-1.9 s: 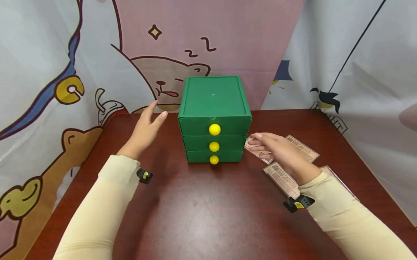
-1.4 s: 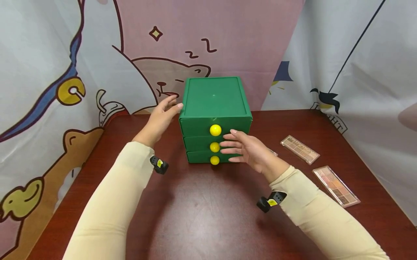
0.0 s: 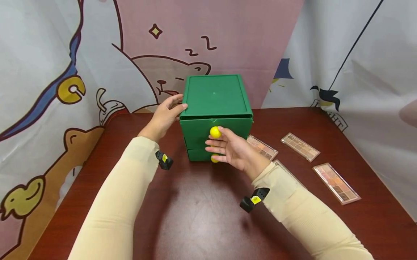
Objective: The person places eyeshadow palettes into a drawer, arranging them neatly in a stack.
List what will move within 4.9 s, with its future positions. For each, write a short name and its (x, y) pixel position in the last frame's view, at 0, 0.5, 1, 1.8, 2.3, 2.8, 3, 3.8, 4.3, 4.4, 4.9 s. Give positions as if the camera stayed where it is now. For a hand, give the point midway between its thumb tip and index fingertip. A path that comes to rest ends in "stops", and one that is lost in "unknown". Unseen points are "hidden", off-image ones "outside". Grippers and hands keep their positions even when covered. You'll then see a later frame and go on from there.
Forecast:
green drawer with yellow knob: (216, 127) (217, 133) (218, 141) (217, 152) (219, 156) stops
brown-toned eyeshadow palette: (283, 170) (283, 170) (283, 170) (283, 170) (283, 170) (283, 170) (283, 170) (284, 176) (286, 174) (287, 171) (295, 140)
right hand: (218, 133) (219, 140) (220, 149) (218, 164) (220, 171) (267, 165) (283, 165) (291, 181) (295, 178) (297, 175) (304, 143)

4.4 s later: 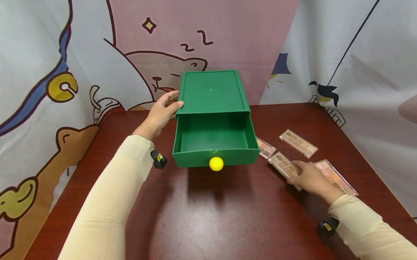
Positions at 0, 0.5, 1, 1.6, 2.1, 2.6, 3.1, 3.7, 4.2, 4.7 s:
brown-toned eyeshadow palette: (286, 169) (294, 138) (285, 99) (229, 98) (207, 118) (202, 132) (205, 138) (206, 144) stops
right hand: (295, 172) (303, 140) (291, 102) (239, 97) (216, 115) (208, 129) (207, 133) (224, 90) (266, 87) (269, 125)

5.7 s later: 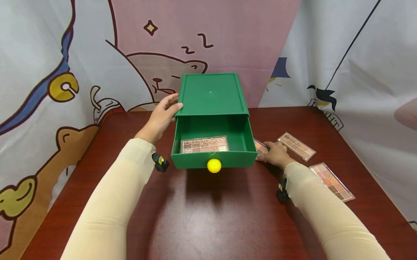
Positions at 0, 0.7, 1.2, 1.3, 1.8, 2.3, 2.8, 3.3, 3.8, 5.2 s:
pink-toned eyeshadow palette: (261, 149) (262, 142) (270, 115) (272, 109) (264, 87) (234, 94) (211, 116) (201, 125) (200, 131) (202, 141)
right hand: (265, 151) (268, 144) (278, 120) (280, 113) (272, 91) (244, 96) (222, 112) (210, 123) (208, 127) (282, 98)

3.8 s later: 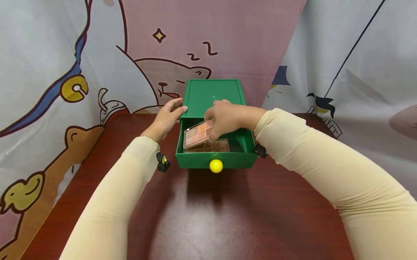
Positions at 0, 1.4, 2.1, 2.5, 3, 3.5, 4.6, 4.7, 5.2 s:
pink-toned eyeshadow palette: (204, 132) (206, 143) stops
beige-toned eyeshadow palette: (295, 150) (295, 150) (295, 150) (296, 151) (295, 150) (294, 150) (284, 117) (283, 113) (272, 96)
right hand: (212, 129) (282, 103) (306, 136) (306, 147) (305, 154) (304, 154) (293, 122) (291, 118) (281, 101)

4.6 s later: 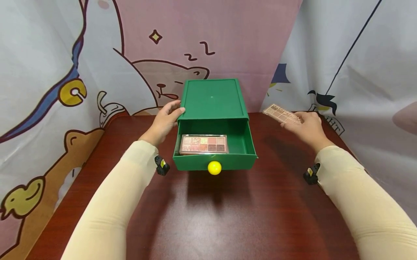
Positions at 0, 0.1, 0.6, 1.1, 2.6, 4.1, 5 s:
beige-toned eyeshadow palette: (283, 116) (282, 112) (270, 95) (240, 96) (200, 132) (204, 141) (204, 141)
right hand: (293, 120) (291, 117) (280, 100) (252, 100) (208, 128) (296, 108) (338, 176)

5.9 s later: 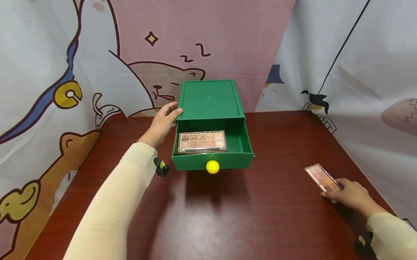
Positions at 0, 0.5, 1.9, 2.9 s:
pink and peach eyeshadow palette: (325, 181) (321, 175) (273, 100) (214, 107)
right hand: (337, 188) (333, 180) (281, 106) (226, 107)

